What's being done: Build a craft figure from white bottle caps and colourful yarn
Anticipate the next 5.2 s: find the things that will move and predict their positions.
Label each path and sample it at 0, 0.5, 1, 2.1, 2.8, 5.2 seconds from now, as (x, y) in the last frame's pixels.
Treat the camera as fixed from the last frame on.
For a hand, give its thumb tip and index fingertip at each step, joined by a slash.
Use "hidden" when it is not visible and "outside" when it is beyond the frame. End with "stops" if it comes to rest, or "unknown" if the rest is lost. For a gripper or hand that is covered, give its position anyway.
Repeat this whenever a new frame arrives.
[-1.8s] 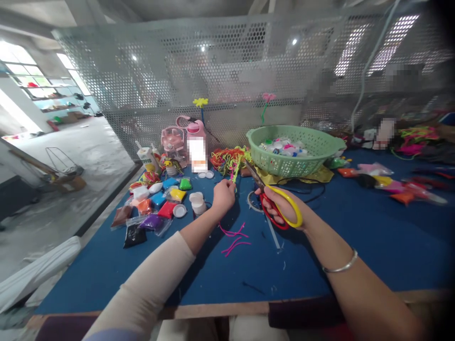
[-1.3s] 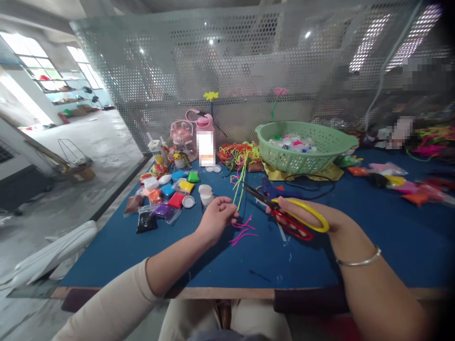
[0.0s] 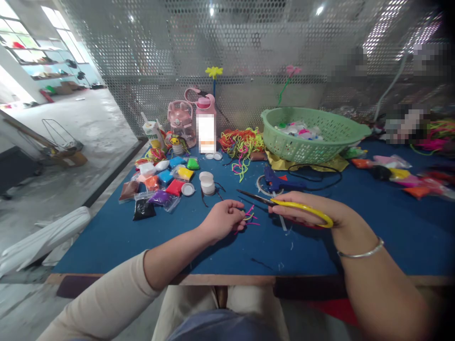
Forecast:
red and yellow handled scissors: (284, 206) (288, 190) (289, 184) (283, 204) (285, 201) (285, 195)
neon yellow yarn piece: hidden (242, 174) (244, 165) (241, 192) (245, 203) hidden
neon yellow yarn piece: hidden hidden hidden hidden (243, 174) (248, 204)
left hand: (247, 213)/(244, 208) (240, 199)/(242, 195) (250, 173)/(248, 174) (243, 200)/(240, 210) (244, 208)/(239, 215) (245, 207)/(242, 212)
right hand: (274, 213)/(278, 217) (277, 184)/(270, 190) (287, 173)/(272, 178) (271, 210)/(273, 214) (274, 204)/(276, 210) (272, 193)/(273, 200)

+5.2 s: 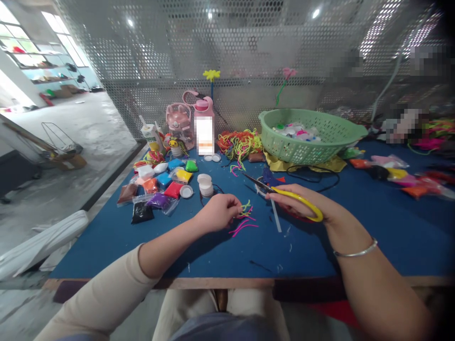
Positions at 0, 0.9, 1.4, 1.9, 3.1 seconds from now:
red and yellow handled scissors: (283, 197) (294, 179) (297, 182) (290, 200) (286, 196)
neon yellow yarn piece: hidden (240, 155) (241, 163) (243, 174) hidden
left hand: (243, 209)/(240, 214) (250, 166)/(243, 163) unknown
right hand: (270, 195)/(271, 202) (286, 169)/(280, 175) (290, 169)/(278, 176) (276, 190)/(275, 207) (271, 189)/(271, 198)

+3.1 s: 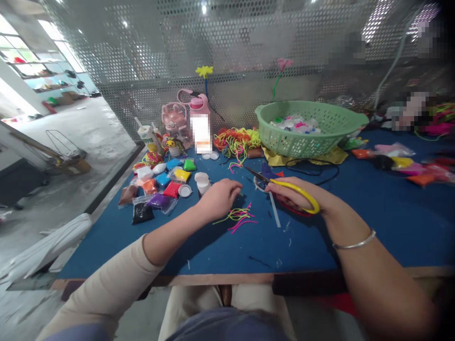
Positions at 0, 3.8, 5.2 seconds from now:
red and yellow handled scissors: (283, 190) hidden (272, 223)
neon yellow yarn piece: hidden (233, 182) (236, 207)
left hand: (241, 192)/(244, 190) (235, 199)/(232, 203) (239, 208)/(235, 217)

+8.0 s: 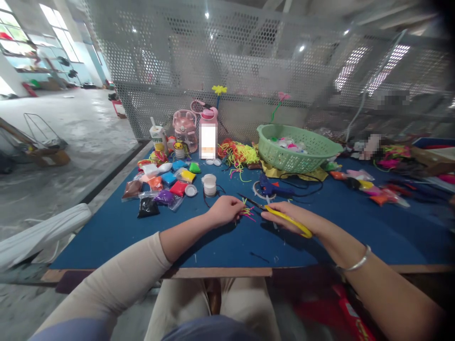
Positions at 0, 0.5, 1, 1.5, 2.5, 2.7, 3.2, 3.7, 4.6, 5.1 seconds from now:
red and yellow handled scissors: (276, 214) (291, 211) (347, 258) (340, 236) stops
blue hot glue gun: (270, 188) (270, 188) (270, 188) (270, 188) (270, 188) (270, 187) (267, 187) (275, 178) (277, 130) (274, 159)
left hand: (247, 205)/(244, 213) (240, 209)/(242, 212) (223, 208)/(229, 207) (222, 204)/(219, 194) (200, 184)/(190, 174) (200, 183)/(193, 173) (256, 195)/(259, 190) (257, 194)/(254, 194) (318, 235)/(313, 218) (219, 200)/(212, 179)
right hand: (260, 215)/(274, 220) (280, 207)/(288, 216) (330, 244)/(334, 240) (253, 202)/(248, 196) (249, 177)/(246, 186) (254, 188)/(256, 191) (281, 196)/(270, 183) (281, 188)/(274, 177) (268, 150)/(264, 147) (267, 171)/(264, 173)

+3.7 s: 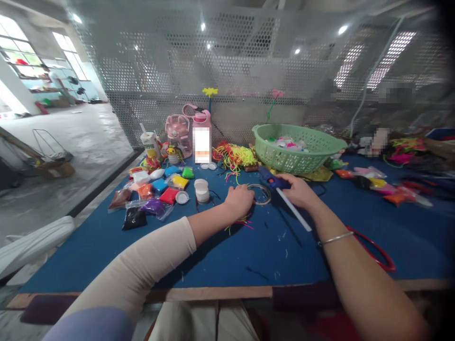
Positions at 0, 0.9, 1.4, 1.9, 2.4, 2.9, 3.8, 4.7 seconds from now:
blue hot glue gun: (274, 181) (265, 126) (268, 160) (252, 174) (253, 196) (249, 197) hidden (246, 190)
white bottle cap figure: (202, 191) (202, 191) (202, 191) (199, 189) (197, 212) (200, 209) (203, 208) (210, 201)
left hand: (255, 199)/(252, 199) (326, 245)/(319, 224) (210, 207)/(201, 184) (207, 194)/(196, 175) (199, 203)/(203, 206) (205, 215)/(204, 200) (202, 209)/(206, 198) (206, 196)/(210, 189)
right hand: (281, 191)/(273, 180) (257, 149)/(252, 146) (261, 173)/(258, 176) (251, 184)/(251, 193) (250, 208)/(248, 209) (248, 210)/(241, 196) unknown

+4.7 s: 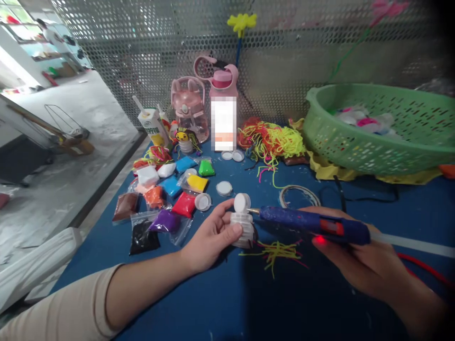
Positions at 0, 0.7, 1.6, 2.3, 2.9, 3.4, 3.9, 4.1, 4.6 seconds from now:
blue hot glue gun: (314, 224) (317, 229) (318, 223) (320, 219) (322, 216) stops
white bottle cap figure: (242, 223) (244, 225) (245, 227) (246, 232) (243, 247) (237, 269) (238, 272) (239, 277) (235, 284)
neon yellow yarn piece: hidden hidden hidden hidden hidden (269, 257) (269, 258) (261, 256) (249, 259)
left hand: (241, 226)/(241, 202) (243, 228)/(243, 203) (244, 229)/(245, 204) (244, 233)/(246, 206) (247, 242)/(245, 216) (242, 264)/(243, 235) (243, 267)/(244, 228) (244, 273)/(245, 228) (241, 280)/(246, 234)

